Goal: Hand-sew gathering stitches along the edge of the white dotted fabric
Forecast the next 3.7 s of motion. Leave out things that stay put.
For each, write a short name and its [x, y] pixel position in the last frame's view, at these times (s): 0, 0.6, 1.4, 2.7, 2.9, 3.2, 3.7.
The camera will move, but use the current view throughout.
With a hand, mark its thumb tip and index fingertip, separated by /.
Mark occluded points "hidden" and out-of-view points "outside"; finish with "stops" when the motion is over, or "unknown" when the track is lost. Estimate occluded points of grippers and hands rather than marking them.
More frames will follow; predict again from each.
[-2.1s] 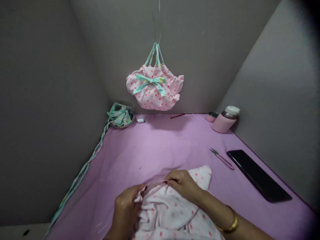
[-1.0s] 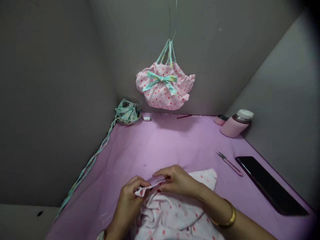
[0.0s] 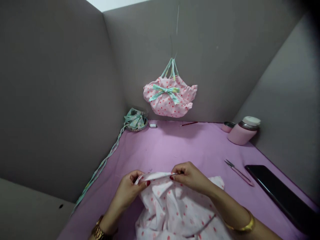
white fabric with pink dots: [175, 211] [184, 231] outside [183, 226] [182, 220] [175, 207] [181, 205]
left hand: [150, 181]/[145, 181] [148, 181]/[147, 189] [169, 211]/[148, 217] [160, 193]/[160, 198] [163, 191]/[158, 198] [152, 178]/[152, 184] [149, 177]/[148, 181]
right hand: [172, 177]/[172, 182] [191, 184]/[192, 189] [198, 209]/[201, 215] [174, 203]/[179, 206] [170, 196]/[174, 199] [166, 177]/[167, 179] [207, 157]/[207, 159]

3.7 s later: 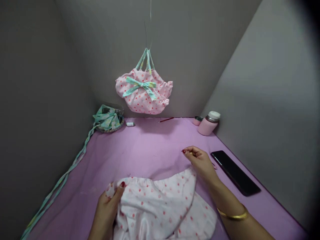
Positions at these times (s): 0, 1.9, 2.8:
white fabric with pink dots: [162, 208] outside [177, 226]
sewing needle with white thread: [183, 151] [233, 177] [153, 187]
left hand: [126, 186]/[126, 191] [151, 221]/[149, 227] [146, 202]/[142, 214]
right hand: [183, 152]/[183, 154] [237, 176]/[237, 176] [156, 190]/[156, 197]

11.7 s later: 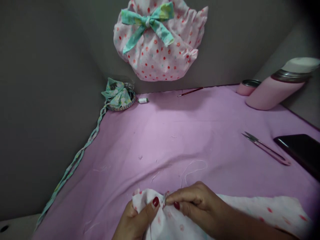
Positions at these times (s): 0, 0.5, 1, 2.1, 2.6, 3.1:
right hand: [175, 205]/[159, 208] [175, 206]/[161, 207] [175, 207]/[165, 215] [173, 204]/[164, 212] [175, 205]/[163, 214] [174, 201]/[168, 211]

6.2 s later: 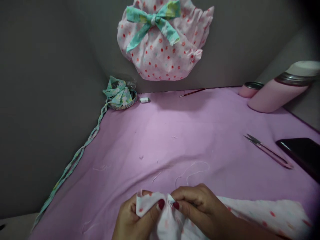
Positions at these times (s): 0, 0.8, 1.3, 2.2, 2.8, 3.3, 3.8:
left hand: [165, 200]/[160, 208] [164, 195]/[167, 204] [164, 195]/[167, 205] stops
right hand: [174, 202]/[166, 212] [176, 203]/[166, 210] [175, 201]/[169, 212] [175, 202]/[162, 200] [176, 205]/[159, 200] [175, 204]/[161, 204] [175, 202]/[167, 209]

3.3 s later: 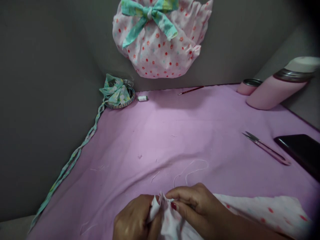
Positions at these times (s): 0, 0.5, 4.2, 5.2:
sewing needle with white thread: [167, 199] [168, 198] [169, 196] [172, 194]
right hand: [174, 203]/[159, 204] [174, 202]/[166, 208] [174, 199]/[170, 205] [173, 198]/[170, 202]

